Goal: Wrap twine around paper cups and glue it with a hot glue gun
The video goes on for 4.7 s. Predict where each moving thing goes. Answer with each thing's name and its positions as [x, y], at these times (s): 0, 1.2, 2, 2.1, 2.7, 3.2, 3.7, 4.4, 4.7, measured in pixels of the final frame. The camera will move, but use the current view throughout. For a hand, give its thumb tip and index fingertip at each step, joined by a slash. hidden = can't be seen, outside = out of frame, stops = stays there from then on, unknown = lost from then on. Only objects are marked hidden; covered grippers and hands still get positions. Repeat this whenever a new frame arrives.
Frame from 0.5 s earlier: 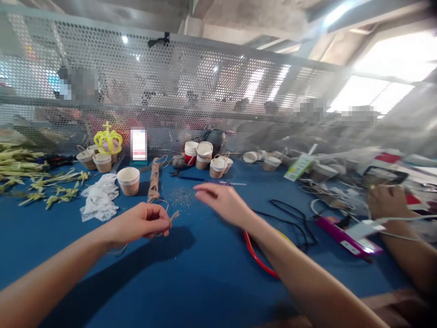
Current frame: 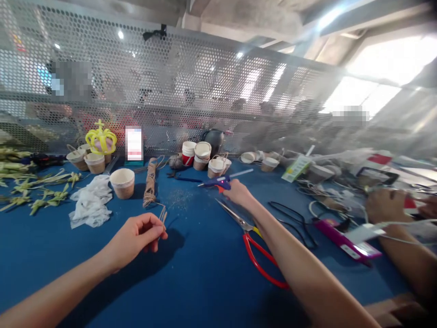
short piece of jute twine: [163, 217] [154, 211] [154, 211] [154, 211] [154, 211] [154, 211] [154, 211] [153, 219] [153, 219]
left hand: [167, 226]/[161, 234] [153, 212]/[155, 215] [153, 213]/[155, 216] [153, 213]/[155, 216] [153, 212]/[155, 216] [153, 213]/[155, 217] [153, 210]/[154, 216] stops

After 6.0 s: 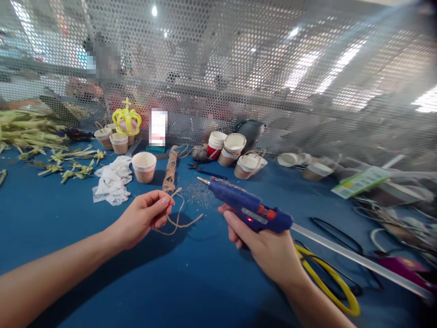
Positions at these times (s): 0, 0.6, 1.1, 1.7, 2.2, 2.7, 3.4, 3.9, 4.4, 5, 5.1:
short piece of jute twine: [170, 216] [171, 236] [167, 211] stops
blue hot glue gun: [249, 206] [245, 201] [242, 214] [244, 215] [244, 214] [244, 214] [241, 217] [239, 217] [244, 215] stops
left hand: [174, 197]/[171, 208] [182, 213]/[177, 224] [165, 193]/[165, 199] stops
right hand: [226, 211]/[221, 214] [224, 208]/[222, 220] [222, 218]/[221, 231] [221, 218]/[226, 235] [220, 218]/[228, 237] [220, 219]/[228, 239] [218, 221]/[232, 247] [217, 221]/[233, 247] [221, 219]/[234, 245] stops

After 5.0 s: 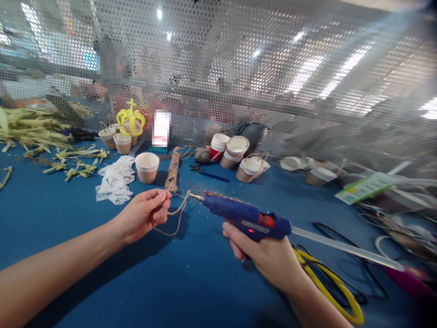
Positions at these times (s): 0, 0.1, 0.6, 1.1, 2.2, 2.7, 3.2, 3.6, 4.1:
short piece of jute twine: [169, 213] [168, 214] [169, 214] [168, 209] [169, 204] [170, 207] [171, 200] [158, 155] [150, 141]
blue hot glue gun: [247, 219] [248, 217] [247, 213] [242, 208] [239, 184] [229, 187] [235, 189] stops
left hand: [167, 195]/[169, 200] [167, 194]/[169, 200] [168, 194]/[169, 200] [164, 191]/[167, 195] [162, 186]/[164, 187] [164, 187]/[166, 189] [163, 183]/[163, 186] [148, 149]/[144, 147] [144, 138]/[144, 142]
right hand: [223, 222]/[238, 250] [224, 221]/[236, 248] [225, 217]/[227, 232] [227, 216]/[223, 223] [237, 187]/[238, 187] [234, 187]/[238, 188] [182, 206]/[175, 203] [170, 157]/[166, 159] [156, 145]/[155, 147]

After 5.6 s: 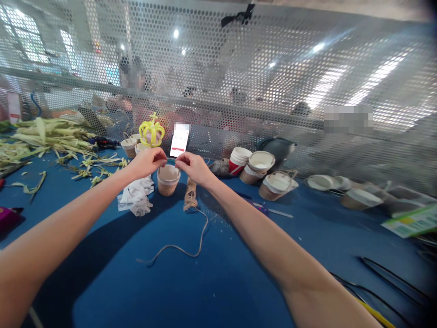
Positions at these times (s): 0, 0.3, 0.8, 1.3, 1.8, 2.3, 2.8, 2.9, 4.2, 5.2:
short piece of jute twine: [171, 159] [170, 158] [170, 159] [172, 159] [213, 193] [251, 251] [249, 252] [249, 252] [251, 253] [256, 217]
twine-wrapped paper cup with lace trim: [168, 180] [168, 180] [168, 180] [168, 182] [209, 228] [248, 282] [245, 282] [246, 282] [246, 283] [223, 262]
left hand: [166, 161]/[165, 163] [165, 161]/[165, 163] [164, 162]/[164, 164] [163, 162]/[165, 163] [202, 193]/[201, 196] [237, 249]/[236, 253] [235, 250]/[235, 256] [236, 251]/[236, 255] [239, 294]/[239, 232] [217, 262]/[230, 240]
right hand: [177, 163]/[175, 164] [177, 164]/[174, 164] [178, 165]/[174, 165] [179, 165]/[176, 165] [227, 201]/[221, 202] [265, 260]/[255, 259] [266, 265]/[255, 262] [266, 265]/[256, 261] [268, 263]/[259, 261] [267, 224]/[271, 226]

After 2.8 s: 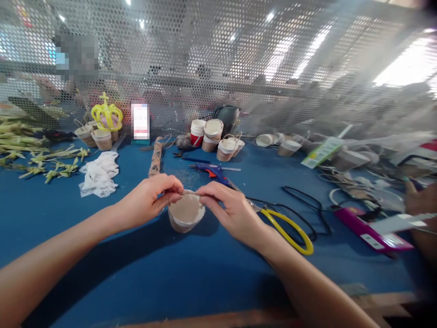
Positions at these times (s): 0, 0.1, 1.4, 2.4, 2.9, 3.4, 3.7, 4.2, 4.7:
short piece of jute twine: [189, 192] [190, 192] [193, 193] [187, 162] [190, 172] [194, 179] stops
blue hot glue gun: [214, 171] [214, 171] [214, 171] [215, 171] [224, 162] [227, 185] [223, 190] [230, 185] [230, 187]
twine-wrapped paper cup with lace trim: [186, 212] [186, 212] [188, 213] [162, 200] [160, 195] [161, 193] [160, 195] [159, 191] [161, 195]
left hand: [178, 193]/[180, 198] [179, 194]/[181, 197] [183, 222]/[184, 182] [154, 199]/[175, 187] [146, 188]/[166, 181] [148, 188]/[161, 183] [149, 190]/[159, 183] [147, 189]/[159, 181] [146, 187]/[164, 181]
right hand: [202, 197]/[195, 198] [202, 197]/[195, 197] [204, 196]/[198, 197] [219, 177]/[223, 178] [223, 177]/[223, 172] [213, 198]/[214, 202] [210, 202]/[217, 209] [214, 202]/[219, 210] [214, 198]/[219, 207]

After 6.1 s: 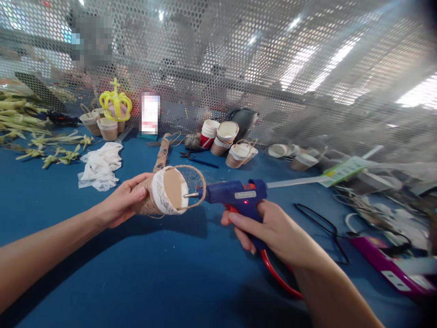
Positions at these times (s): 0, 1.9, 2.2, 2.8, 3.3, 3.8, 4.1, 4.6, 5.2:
short piece of jute twine: [203, 179] [190, 176] [193, 181] [188, 192] [190, 198] [213, 217] [214, 215] [214, 213] [221, 222]
blue hot glue gun: [238, 194] hidden [224, 174] [230, 179] stops
twine-wrapped paper cup with lace trim: [164, 192] [171, 214] [173, 216] [177, 213] [179, 216] [177, 223] [177, 224] [178, 226] [179, 248]
left hand: [146, 189]/[162, 179] [160, 231]/[179, 199] [163, 235]/[181, 202] [177, 239]/[177, 195] [172, 240]/[180, 199] [172, 243]/[182, 197] [172, 243]/[183, 198] [174, 253]/[185, 206] [164, 274]/[197, 231]

